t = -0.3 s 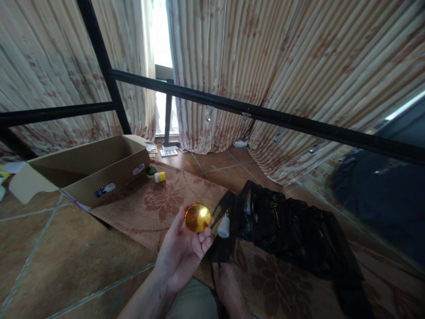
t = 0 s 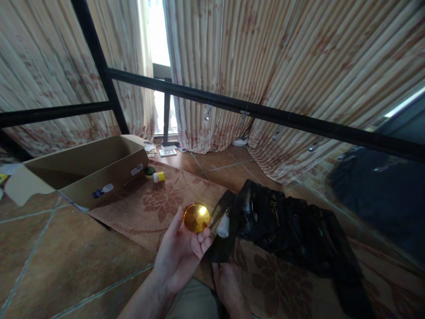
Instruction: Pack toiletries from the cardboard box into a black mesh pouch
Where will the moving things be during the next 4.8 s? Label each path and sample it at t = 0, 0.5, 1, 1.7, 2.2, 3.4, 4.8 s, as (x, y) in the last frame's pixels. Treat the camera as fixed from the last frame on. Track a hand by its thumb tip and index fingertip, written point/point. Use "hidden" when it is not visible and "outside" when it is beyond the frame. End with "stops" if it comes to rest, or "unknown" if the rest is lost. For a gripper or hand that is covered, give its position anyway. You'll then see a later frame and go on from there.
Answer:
red jar with gold lid: (197, 218) (200, 216) (207, 227) (201, 218) (195, 218) (185, 218) (182, 224)
left hand: (187, 210)/(203, 211) (197, 218)/(199, 207) (214, 239)/(203, 210) (204, 226)/(196, 205) (188, 215)/(212, 221) (181, 213)/(194, 210) (178, 215)/(190, 217)

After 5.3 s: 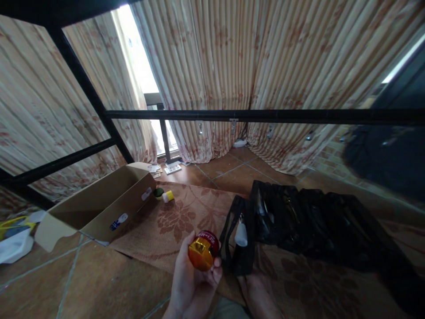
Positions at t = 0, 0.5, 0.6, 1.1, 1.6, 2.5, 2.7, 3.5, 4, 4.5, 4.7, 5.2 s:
red jar with gold lid: (203, 250) (204, 253) (204, 252) (200, 251) (191, 241) (202, 242) stops
left hand: (199, 234)/(209, 240) (200, 237)/(211, 243) (200, 237)/(211, 242) (195, 239)/(204, 243) (198, 235)/(196, 238) (200, 231)/(205, 234) (204, 237)/(204, 231) (207, 244)/(211, 232) (207, 242)/(203, 225) (195, 234)/(198, 225) (196, 234)/(199, 225) (208, 243)/(206, 227)

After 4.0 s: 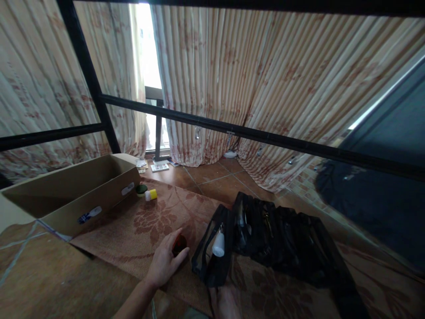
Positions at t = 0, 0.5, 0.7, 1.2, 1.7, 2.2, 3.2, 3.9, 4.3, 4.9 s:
left hand: (185, 247)/(183, 230) (174, 238)/(178, 229) (174, 238)/(178, 229) (185, 249)/(186, 232) (183, 248)/(190, 238) (182, 248)/(176, 225) (180, 244)/(174, 223) (171, 247)/(177, 226) (186, 254)/(191, 236) (206, 216)/(207, 210)

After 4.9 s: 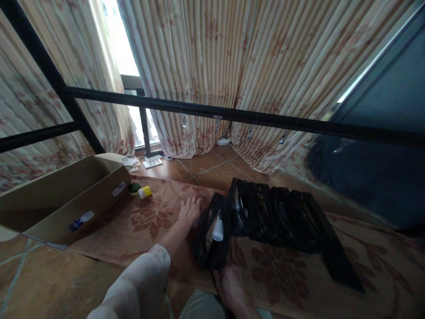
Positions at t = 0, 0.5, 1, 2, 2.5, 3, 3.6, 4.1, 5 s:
left hand: (203, 205)/(203, 199) (202, 205)/(198, 198) (179, 241)/(183, 226) (187, 241)/(185, 227) (179, 232)/(185, 229) (172, 227)/(181, 222) (171, 226)/(183, 228) (176, 236)/(179, 223) (175, 232)/(177, 229)

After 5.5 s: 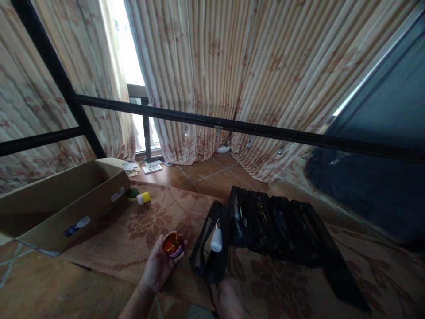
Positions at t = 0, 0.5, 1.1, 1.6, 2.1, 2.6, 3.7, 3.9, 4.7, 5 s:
left hand: (168, 239)/(175, 233) (188, 254)/(179, 235) (189, 254)/(179, 236) (186, 253)/(178, 236) (187, 253)/(178, 236) (187, 251)/(177, 235) (176, 239)/(178, 238) (170, 234)/(180, 236) (171, 236)/(187, 233) (172, 237)/(185, 231)
right hand: (210, 275)/(205, 262) (212, 277)/(207, 268) (213, 276)/(209, 272) (213, 276)/(209, 272) (213, 277)/(209, 273) (211, 276)/(207, 265) (213, 276)/(210, 276) (214, 276)/(210, 277) (214, 277)/(211, 269) (213, 276)/(210, 274)

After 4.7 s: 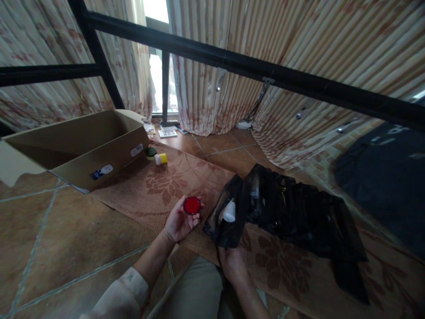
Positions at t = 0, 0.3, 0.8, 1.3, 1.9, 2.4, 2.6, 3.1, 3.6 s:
red jar with gold lid: (192, 206) (194, 206) (198, 206) (194, 197) (190, 201) (188, 197) stops
left hand: (186, 198)/(201, 198) (188, 199)/(200, 196) (193, 210)/(195, 193) (199, 205)/(193, 186) (192, 206)/(189, 193) (193, 203)/(186, 185) (194, 202)/(185, 181) (194, 203)/(185, 185) (195, 202)/(185, 186)

